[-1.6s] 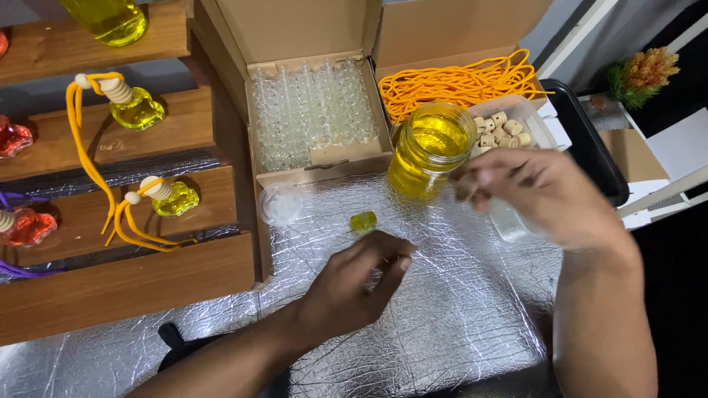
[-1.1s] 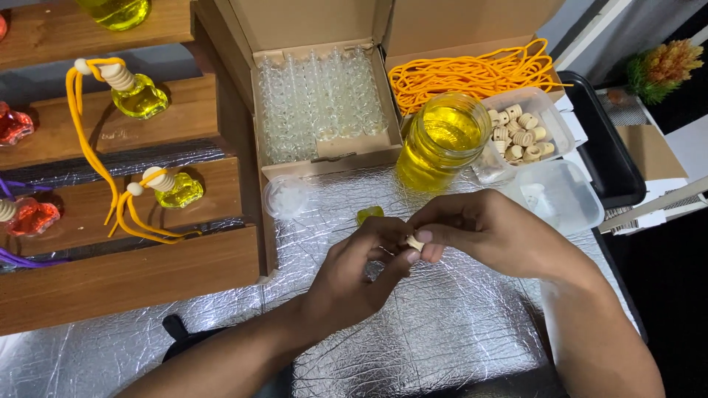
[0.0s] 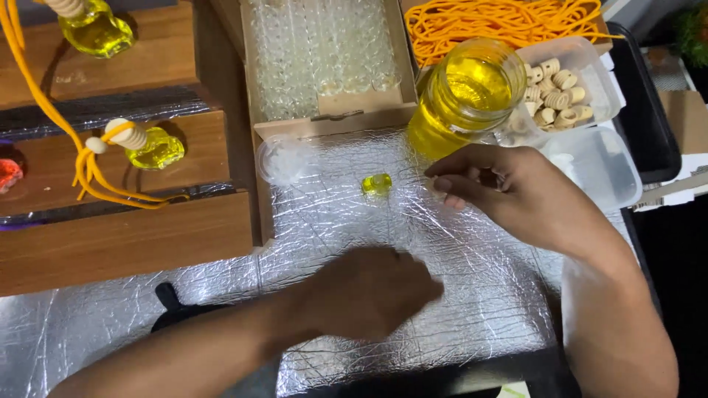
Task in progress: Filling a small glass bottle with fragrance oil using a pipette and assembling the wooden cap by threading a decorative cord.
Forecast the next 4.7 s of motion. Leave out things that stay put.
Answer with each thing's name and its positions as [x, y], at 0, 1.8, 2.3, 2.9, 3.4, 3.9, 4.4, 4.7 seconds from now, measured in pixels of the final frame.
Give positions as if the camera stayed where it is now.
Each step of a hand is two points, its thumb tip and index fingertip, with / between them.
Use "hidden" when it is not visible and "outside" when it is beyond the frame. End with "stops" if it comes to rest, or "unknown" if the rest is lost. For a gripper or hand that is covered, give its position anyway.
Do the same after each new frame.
ribbed wooden bottle cap: [438, 189] [417, 210] [417, 203] [430, 201] [407, 219] [373, 233] [349, 217] [354, 221]
right hand: [442, 187]/[428, 179] [431, 222]/[406, 194] [434, 216]/[407, 189] [438, 215]/[422, 193] [416, 228]/[402, 217] [381, 252]/[364, 230] [383, 253]/[390, 255] [465, 205]/[457, 195]

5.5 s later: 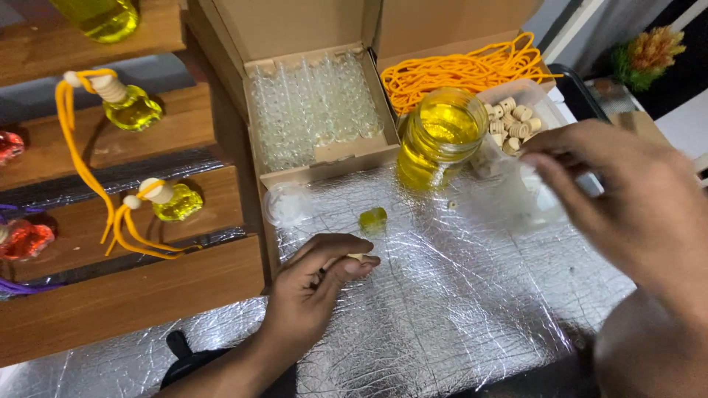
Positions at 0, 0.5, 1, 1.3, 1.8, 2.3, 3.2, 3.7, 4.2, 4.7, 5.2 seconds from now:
ribbed wooden bottle cap: [356, 258] [353, 254] [349, 251] [347, 249] hidden hidden [348, 245] [355, 249] [358, 253] [357, 257] [364, 261]
single orange cord: hidden hidden hidden [385, 68] [404, 237] [400, 246] [460, 233] [446, 240] [440, 240] [446, 237] [446, 238]
left hand: [354, 263]/[368, 249] [345, 258]/[355, 249] [346, 263]/[359, 250] [346, 253]/[358, 233] [340, 254]/[351, 247] [329, 248]/[342, 228] [348, 251]/[358, 236] [360, 263]/[360, 239] [365, 268]/[363, 243] [369, 273]/[361, 251] [370, 276]/[365, 257]
right hand: [529, 169]/[523, 153] [407, 95]/[401, 87] [399, 86]/[388, 78] [388, 50]/[399, 52] [463, 272]/[451, 243] [420, 266]/[418, 251] [375, 283]/[384, 279] [389, 273]/[397, 271] [385, 275]/[392, 272] [387, 264]/[395, 265] [383, 262]/[386, 263]

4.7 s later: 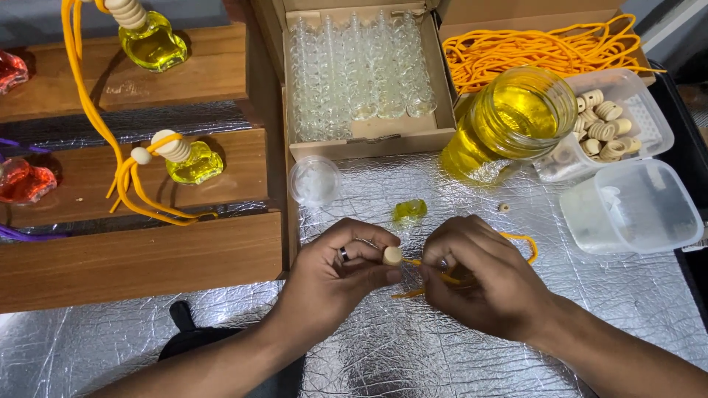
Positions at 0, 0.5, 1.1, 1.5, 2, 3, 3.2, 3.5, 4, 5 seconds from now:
ribbed wooden bottle cap: [392, 255] [399, 263] [406, 276] [399, 263] [401, 255] [411, 265] [417, 260] [423, 250] [432, 247] [444, 251]
single orange cord: [503, 249] [502, 250] [504, 243] [508, 246] [435, 278] [441, 266] [440, 260] [438, 253] [416, 269] [418, 259]
left hand: [403, 276]/[396, 249] [405, 281]/[402, 258] [412, 294]/[411, 272] [404, 279]/[401, 260] [389, 259]/[392, 255] [393, 267]/[401, 262] [394, 266]/[404, 256] [392, 272]/[411, 245] [378, 274]/[412, 241] [406, 285]/[404, 256]
right hand: [424, 268]/[435, 271] [420, 265]/[424, 267] [414, 276]/[408, 268] [415, 268]/[400, 260] [424, 264]/[414, 250] [414, 275]/[415, 255] [419, 272]/[415, 251] [431, 259]/[421, 241] [432, 260]/[425, 245] [455, 263]/[444, 243]

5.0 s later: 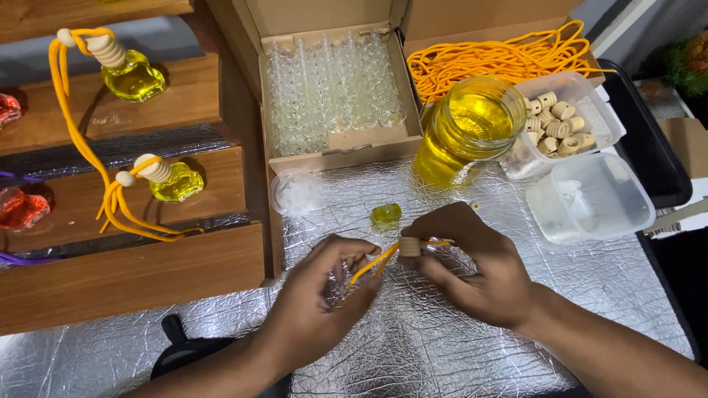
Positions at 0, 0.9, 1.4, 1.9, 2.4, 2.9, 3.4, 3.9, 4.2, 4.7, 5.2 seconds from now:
ribbed wooden bottle cap: [409, 248] [424, 220] [385, 260] [394, 244] [403, 233] [403, 233] [393, 260] [378, 264] [377, 288] [399, 234] [406, 225]
single orange cord: [387, 256] [428, 270] [428, 312] [419, 298] [420, 273] [410, 266] [404, 289] [401, 298] [376, 320] [388, 276] [403, 284]
left hand: [377, 281]/[377, 256] outside/[401, 394] [362, 273]/[367, 250] [365, 279]/[379, 237] [371, 320]/[387, 229] [372, 351]/[390, 229] [356, 271]/[375, 234] [371, 273]/[363, 253] [360, 277]/[382, 238] [382, 286]/[407, 280] [399, 386]/[406, 393]
right hand: [418, 257]/[409, 240] [422, 231]/[423, 210] [393, 274]/[387, 249] [401, 259]/[396, 236] [407, 245]/[408, 221] [411, 246]/[410, 220] [399, 272]/[394, 250] [386, 280]/[378, 257] [386, 301]/[380, 280] [405, 244]/[404, 224] [406, 232]/[409, 220]

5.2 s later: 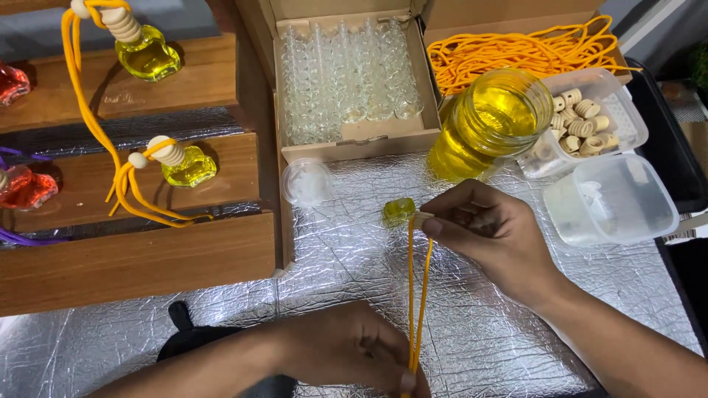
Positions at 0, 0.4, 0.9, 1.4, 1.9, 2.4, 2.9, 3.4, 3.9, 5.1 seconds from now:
ribbed wooden bottle cap: [423, 221] [421, 223] [401, 251] [406, 246] [407, 241] [412, 236] [393, 290] [426, 225] [420, 233] [415, 226]
single orange cord: [418, 282] [429, 285] [419, 302] [416, 296] [404, 291] [406, 288] [391, 332] [418, 278] [419, 296] [417, 301]
left hand: [412, 386]/[417, 393] [379, 300]/[385, 313] [389, 273]/[389, 251] [382, 267]/[392, 262] [379, 268]/[395, 238] [381, 276]/[400, 233] [376, 273]/[401, 272] [411, 319]/[437, 324] outside outside
right hand: [423, 228]/[426, 216] [425, 232]/[427, 218] [404, 258]/[407, 245] [411, 253]/[411, 236] [411, 247]/[412, 234] [417, 242]/[415, 228] [404, 304]/[398, 282] [429, 233]/[435, 219] [427, 242]/[424, 226] [425, 230]/[418, 213]

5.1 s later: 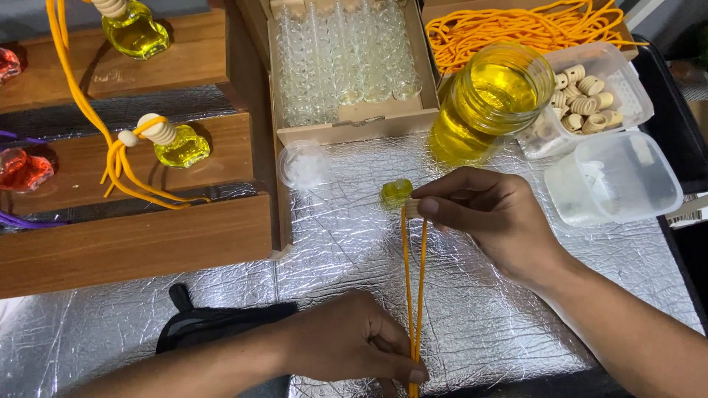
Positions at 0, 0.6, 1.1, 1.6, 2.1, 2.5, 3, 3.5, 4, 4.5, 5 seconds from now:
ribbed wooden bottle cap: [414, 208] [414, 206] [396, 237] [397, 237] [398, 234] [389, 271] [416, 203] [411, 203] [418, 194] stops
single orange cord: [415, 282] [415, 284] [409, 290] [404, 291] [405, 290] [401, 313] [402, 268] [409, 283] [410, 280] stops
left hand: [423, 378]/[417, 385] [421, 379]/[417, 381] [385, 260]/[385, 242] [371, 249]/[386, 235] [371, 249]/[387, 232] [374, 252]/[419, 249] [400, 288]/[419, 318] [415, 363]/[424, 360] [411, 379]/[411, 374] [412, 396]/[382, 391] [421, 390]/[413, 389]
right hand: [423, 211]/[417, 195] [424, 208]/[417, 194] [406, 239]/[399, 223] [406, 237]/[399, 226] [408, 236]/[401, 225] [402, 273]/[394, 256] [426, 205]/[422, 196] [421, 207]/[418, 195] [428, 195]/[425, 184] [425, 201]/[422, 188] [429, 197]/[425, 185]

